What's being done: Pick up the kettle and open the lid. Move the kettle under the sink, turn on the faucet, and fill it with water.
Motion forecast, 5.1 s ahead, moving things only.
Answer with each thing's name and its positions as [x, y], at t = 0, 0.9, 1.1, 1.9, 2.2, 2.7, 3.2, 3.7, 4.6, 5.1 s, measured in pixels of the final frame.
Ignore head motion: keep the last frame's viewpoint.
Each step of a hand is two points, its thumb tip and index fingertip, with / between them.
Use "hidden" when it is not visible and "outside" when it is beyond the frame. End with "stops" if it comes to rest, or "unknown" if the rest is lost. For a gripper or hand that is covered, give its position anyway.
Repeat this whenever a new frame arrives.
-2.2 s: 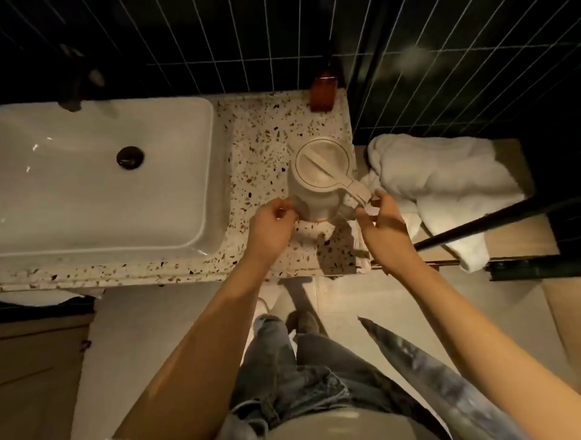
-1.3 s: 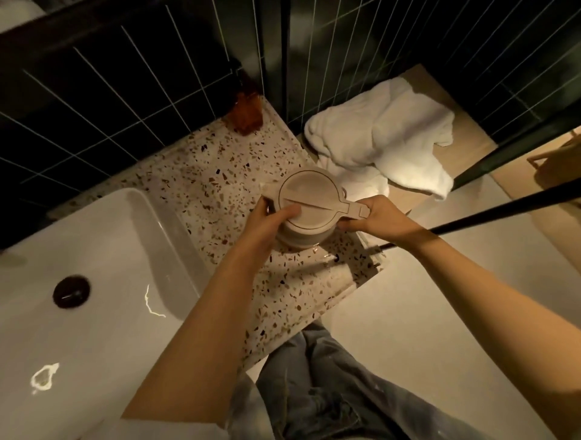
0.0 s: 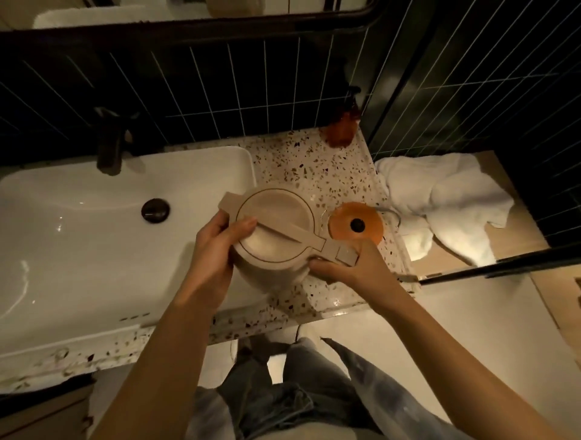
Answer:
beige electric kettle with hinged lid: [274, 238] [235, 274] [226, 270] [218, 264] [217, 267] [219, 263] [239, 261] [203, 241] [103, 217] [109, 196]
left hand: [255, 221]/[254, 201] [220, 243]/[216, 220] [216, 235]/[206, 208] [211, 224]/[214, 212] [209, 226]/[215, 210] [273, 260]/[266, 231] [211, 228]/[212, 213] [176, 214]/[186, 211] [81, 174]/[111, 189] [99, 180]/[103, 178]
right hand: [304, 266]/[308, 258] [272, 305]/[279, 300] [282, 291]/[291, 314] [280, 281]/[275, 307] [289, 278]/[278, 307] [291, 272]/[285, 292] [303, 266]/[302, 291] [262, 234]/[265, 263] [153, 184]/[150, 195] [151, 167]/[153, 181]

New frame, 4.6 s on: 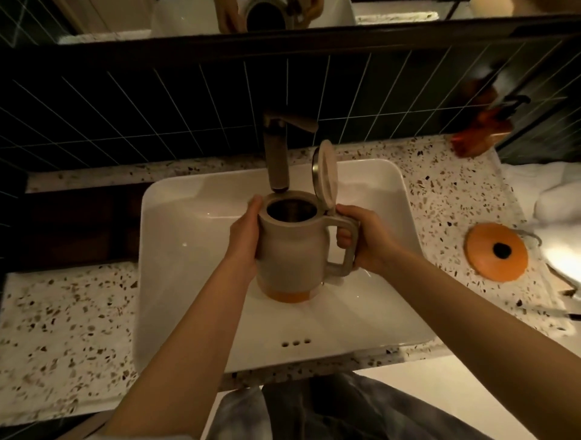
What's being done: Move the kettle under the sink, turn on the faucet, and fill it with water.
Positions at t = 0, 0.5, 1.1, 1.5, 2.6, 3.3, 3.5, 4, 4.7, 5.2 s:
beige electric kettle with hinged lid: [294, 245] [287, 219] [285, 215] [288, 214] stops
left hand: [261, 194]/[277, 208] [264, 197]/[265, 195] [267, 202]/[261, 206] [283, 149]/[272, 119] [288, 128]/[266, 100] [263, 189]/[264, 198] [261, 190]/[265, 195] [263, 189]/[267, 194] stops
right hand: [336, 208]/[337, 222] [324, 187]/[324, 202] [323, 198]/[314, 212] [324, 196]/[317, 207] [327, 191]/[318, 200] [329, 193]/[322, 204] [328, 193]/[321, 205] [328, 193]/[319, 206] [329, 188]/[322, 205] [328, 188]/[321, 207]

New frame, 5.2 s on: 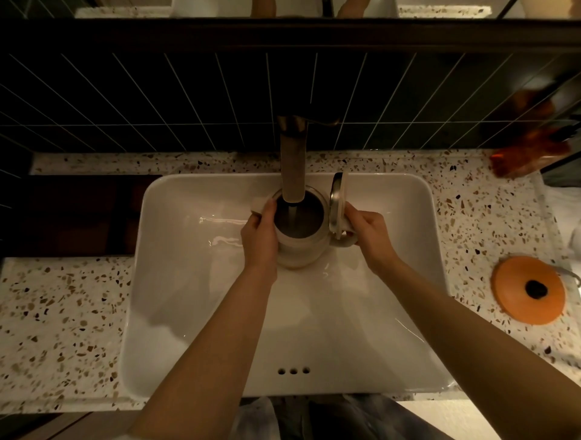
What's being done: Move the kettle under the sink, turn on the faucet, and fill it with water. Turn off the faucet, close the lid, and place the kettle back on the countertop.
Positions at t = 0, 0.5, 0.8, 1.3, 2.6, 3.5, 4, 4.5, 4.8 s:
beige electric kettle with hinged lid: [300, 226] [300, 226] [298, 227] [297, 227] [294, 226] [297, 225] [296, 226] [305, 253] [340, 273]
left hand: [275, 199]/[281, 205] [277, 198]/[278, 205] [275, 197]/[275, 203] [272, 199]/[273, 205] [254, 164]/[256, 144] [312, 153]/[315, 125] [269, 210]/[268, 205] [291, 248]/[284, 230] [319, 267]/[320, 251]
right hand: [347, 204]/[337, 226] [344, 206]/[340, 233] [341, 205]/[339, 231] [341, 205]/[337, 230] [343, 206]/[349, 226] [346, 208]/[353, 226] [345, 209]/[348, 228] [357, 250]/[357, 273] [403, 274]/[381, 299]

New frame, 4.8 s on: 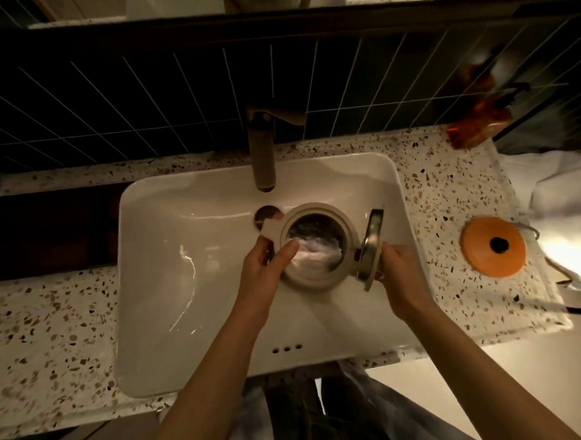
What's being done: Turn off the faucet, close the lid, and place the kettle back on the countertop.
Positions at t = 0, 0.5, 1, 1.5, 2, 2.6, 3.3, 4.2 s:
beige electric kettle with hinged lid: [316, 247] [439, 291] [494, 334] [479, 320] [485, 318] [513, 329] [493, 326] [545, 316]
left hand: [296, 243]/[295, 229] [405, 284]/[398, 269] [457, 325]/[444, 305] [443, 308]/[434, 306] outside [543, 335]/[530, 291] [476, 325]/[438, 271] [524, 319]/[512, 291]
right hand: [372, 239]/[357, 266] [528, 286]/[501, 316] outside/[574, 357] outside/[527, 331] [576, 313]/[542, 335] [573, 313]/[545, 336] outside/[542, 334] outside/[578, 319]

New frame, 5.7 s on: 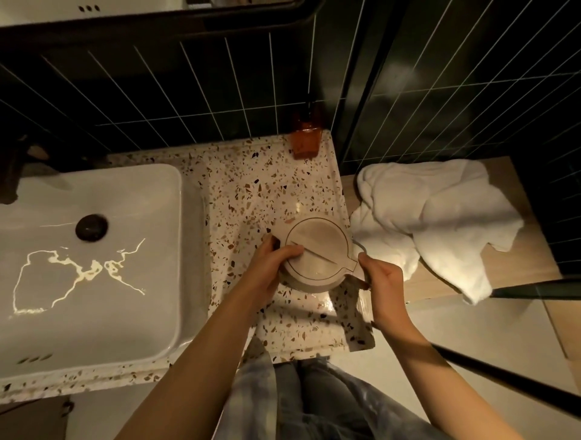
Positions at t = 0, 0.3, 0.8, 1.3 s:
left hand: [302, 248]/[296, 224] [301, 251]/[295, 226] [296, 256]/[287, 236] [290, 257]/[288, 247]
right hand: [361, 252]/[374, 282] [361, 256]/[373, 284] [367, 244]/[376, 261] [386, 244]/[374, 231]

